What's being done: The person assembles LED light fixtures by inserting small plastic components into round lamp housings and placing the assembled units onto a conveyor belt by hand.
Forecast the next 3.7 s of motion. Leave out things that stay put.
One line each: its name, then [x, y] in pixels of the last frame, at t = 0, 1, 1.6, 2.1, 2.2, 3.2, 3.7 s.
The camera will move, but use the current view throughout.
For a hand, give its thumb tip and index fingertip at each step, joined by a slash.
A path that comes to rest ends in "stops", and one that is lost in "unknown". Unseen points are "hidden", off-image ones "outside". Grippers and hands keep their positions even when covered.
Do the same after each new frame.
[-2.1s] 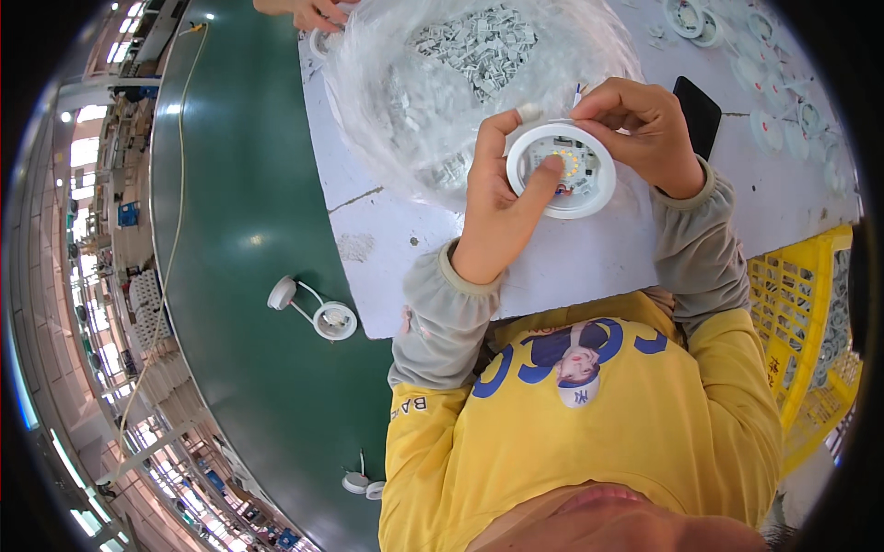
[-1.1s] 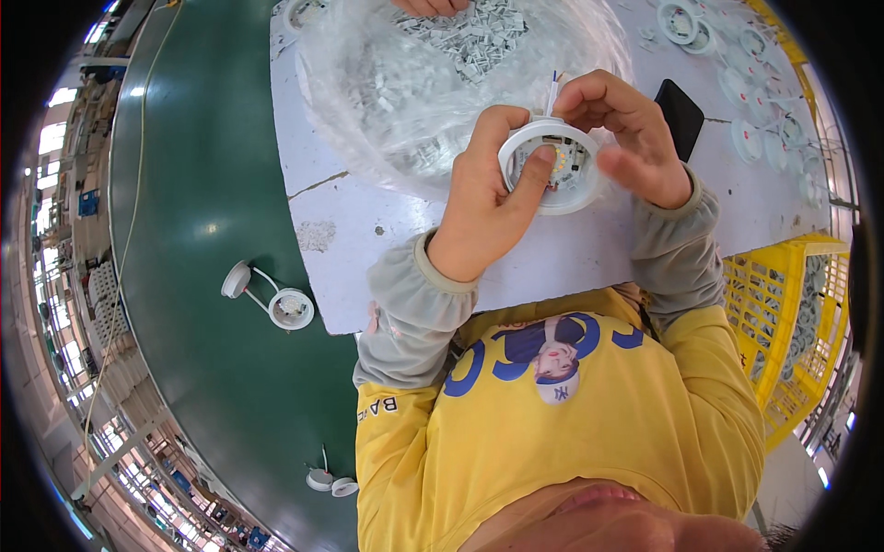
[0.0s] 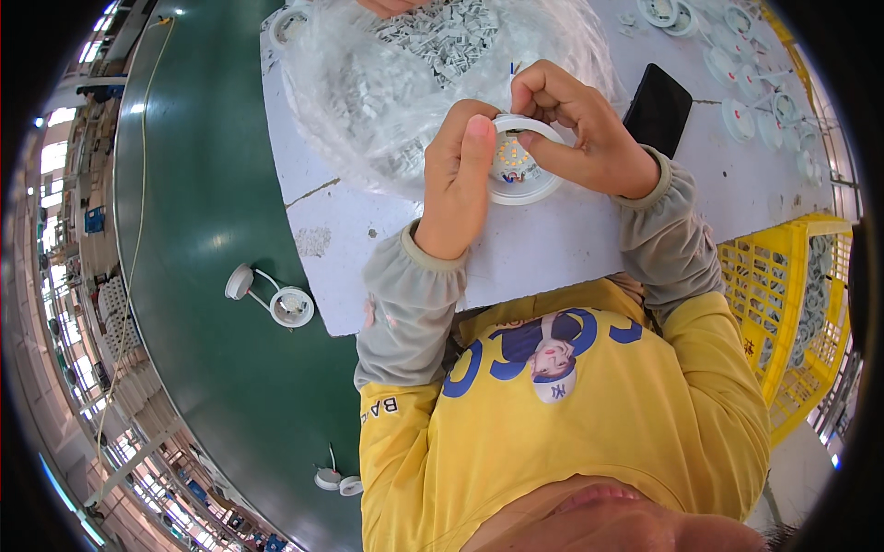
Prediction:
round white LED lamp housing with wire: [521, 160] [514, 146] [486, 207] [483, 197] [484, 197] [637, 119] hidden
left hand: [480, 115]/[506, 133] [470, 134]/[494, 130] [442, 182]/[495, 173] [440, 181]/[491, 159] [442, 169]/[492, 147] [446, 132]/[467, 114] [249, 234]/[245, 225]
right hand: [527, 142]/[524, 110] [523, 150]/[530, 115] [528, 186]/[490, 159] [526, 212]/[505, 160] [521, 215]/[505, 161] [685, 138]/[677, 125] unknown

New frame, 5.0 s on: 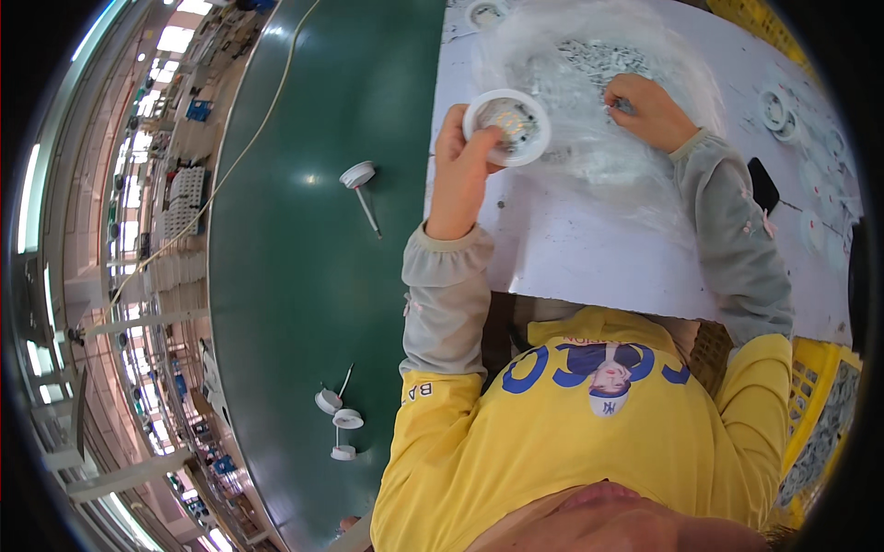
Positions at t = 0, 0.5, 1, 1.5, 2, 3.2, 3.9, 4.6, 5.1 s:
round white LED lamp housing with wire: [506, 128] [620, 141] [639, 137] [640, 156] [628, 158] [607, 172] [587, 189] [644, 196] [660, 196]
small white plastic clip: hidden [665, 132] [667, 151] [670, 156] [690, 136] [677, 161] [658, 180] hidden hidden
left hand: [493, 128]/[492, 115] [601, 132]/[611, 120] [612, 122]/[621, 125] [623, 114]/[630, 151] [598, 125]/[621, 127] [612, 150]/[615, 142] [593, 168]/[621, 174] [649, 195]/[646, 177] [657, 198]/[656, 180]
right hand: [617, 108]/[617, 102] [671, 146]/[672, 137] [671, 159]/[674, 156] [674, 162]/[675, 160] [697, 146]/[696, 143] [678, 176]/[680, 150] [666, 194]/[669, 178] [712, 192]/[712, 158] [677, 232]/[675, 183]

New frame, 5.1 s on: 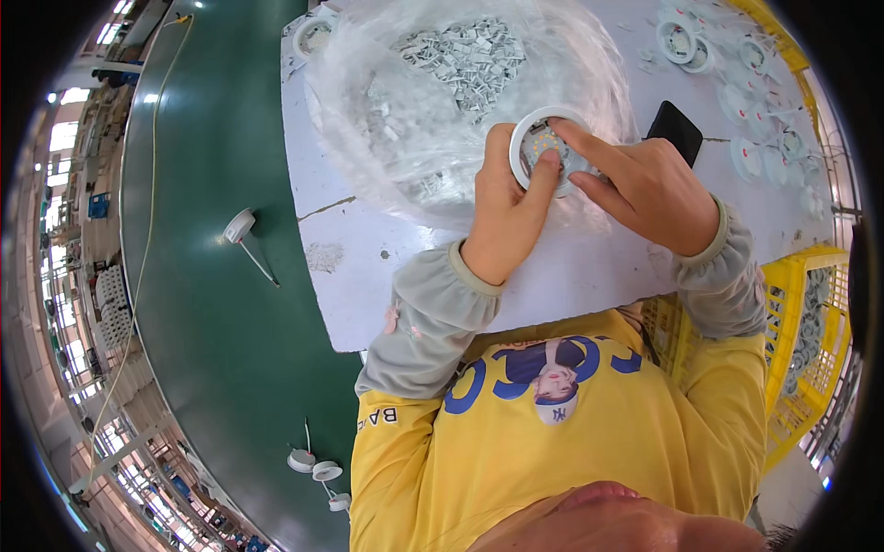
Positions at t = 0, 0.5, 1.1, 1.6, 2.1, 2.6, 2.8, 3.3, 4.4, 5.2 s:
round white LED lamp housing with wire: [551, 150] [548, 158] [538, 152] [536, 152] [531, 156] [533, 155] [532, 157] [518, 153] [503, 136] [507, 130]
left hand: [549, 155]/[542, 134] [527, 143]/[541, 143] [521, 140]/[535, 128] [523, 144]/[533, 126] [546, 151]/[547, 140] [547, 155]/[536, 139] [545, 153]/[537, 138] [525, 151]/[525, 133] [500, 145]/[500, 122] [478, 134]/[501, 120]
right hand: [585, 184]/[565, 130] [578, 186]/[567, 143] [593, 158]/[595, 129] [590, 171]/[588, 153] [585, 176]/[585, 154] [584, 176]/[583, 151] [581, 175]/[579, 151] [571, 165]/[559, 124] [557, 139]/[532, 120] [558, 131]/[534, 119]

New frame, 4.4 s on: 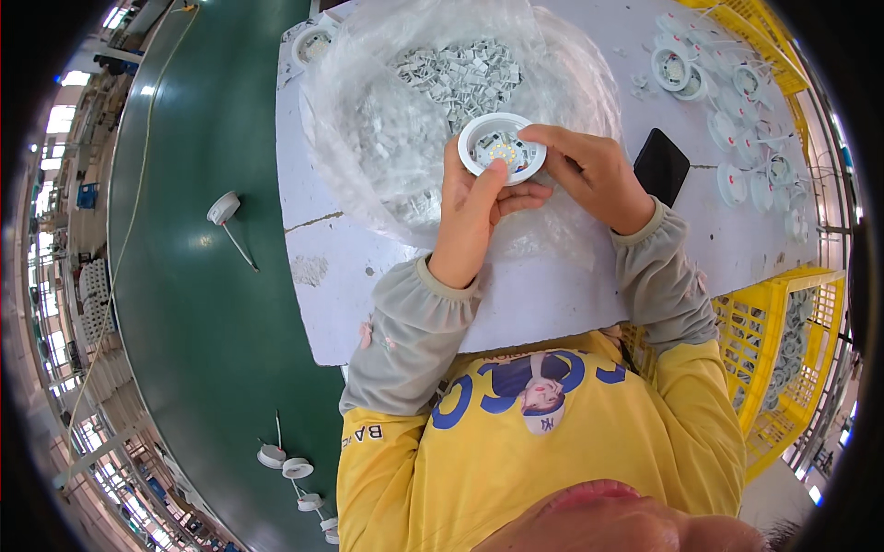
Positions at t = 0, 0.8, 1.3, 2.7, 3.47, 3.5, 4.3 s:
left hand: [499, 158]/[499, 135] [477, 146]/[500, 133] [475, 143]/[495, 132] [486, 146]/[490, 123] [484, 148]/[496, 129] [485, 149]/[496, 129] [489, 154]/[497, 133]
right hand: [555, 155]/[531, 135] [557, 147]/[533, 134] [546, 138]/[526, 127] [545, 144]/[519, 117] [545, 146]/[522, 121] [545, 146]/[522, 121] [551, 160]/[517, 140]

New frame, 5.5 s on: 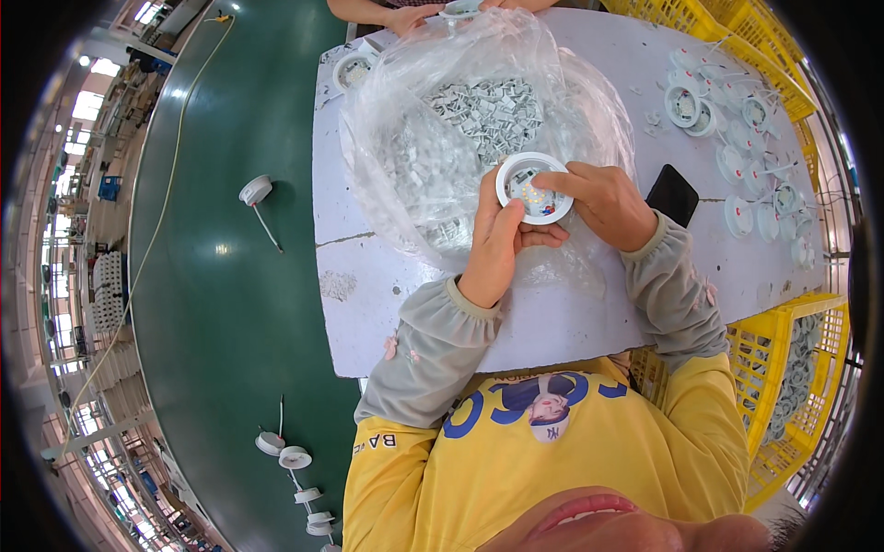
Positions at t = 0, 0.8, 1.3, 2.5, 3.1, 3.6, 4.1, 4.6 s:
round white LED lamp housing with wire: [535, 188] [537, 191] [536, 193] [551, 216] [558, 222] [566, 225] [571, 229] [560, 225]
left hand: [516, 196]/[520, 169] [516, 202]/[519, 163] [514, 197]/[520, 166] [540, 223]/[539, 185] [547, 224]/[547, 192] [563, 223]/[560, 201] [569, 223]/[564, 202] [565, 219]/[554, 198]
right hand: [572, 194]/[543, 182] [573, 184]/[553, 169] [574, 174]/[555, 150] [588, 191]/[579, 172] [599, 218]/[568, 199] [607, 224]/[577, 207] [612, 227]/[583, 212] [635, 216]/[633, 211]

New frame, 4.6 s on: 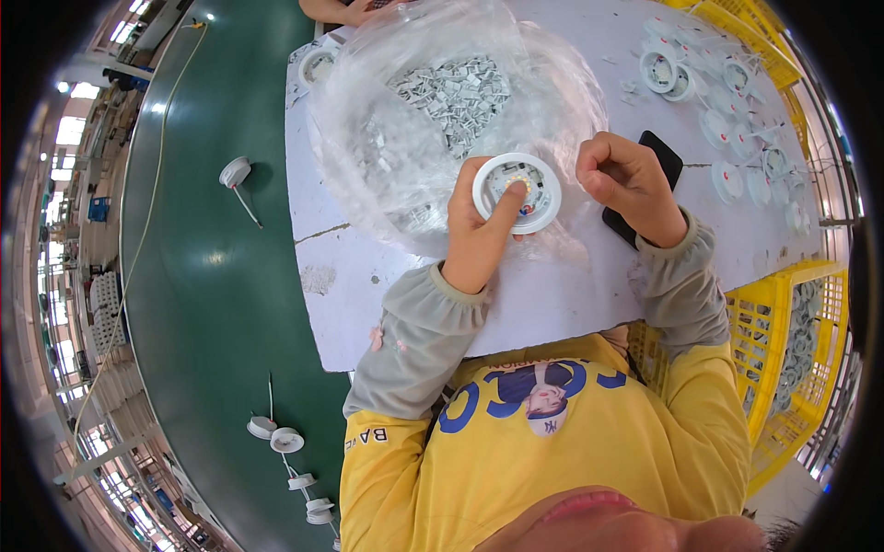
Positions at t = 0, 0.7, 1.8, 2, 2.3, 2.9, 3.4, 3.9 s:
round white LED lamp housing with wire: [517, 193] [516, 198] [565, 219] [564, 218] [568, 216] [567, 212] [564, 213] [559, 213]
left hand: [520, 187]/[510, 169] [519, 186]/[511, 167] [558, 210]/[553, 176] [559, 209]/[549, 176] [560, 209]/[555, 175] [531, 193]/[551, 176] [527, 175]/[550, 176] [523, 173]/[549, 180]
right hand: [586, 175]/[585, 171] [577, 191]/[579, 172] [585, 182]/[579, 169] [594, 185]/[582, 163] [583, 209]/[572, 169] [573, 200]/[561, 164] [568, 195]/[563, 161] [563, 200]/[562, 166]

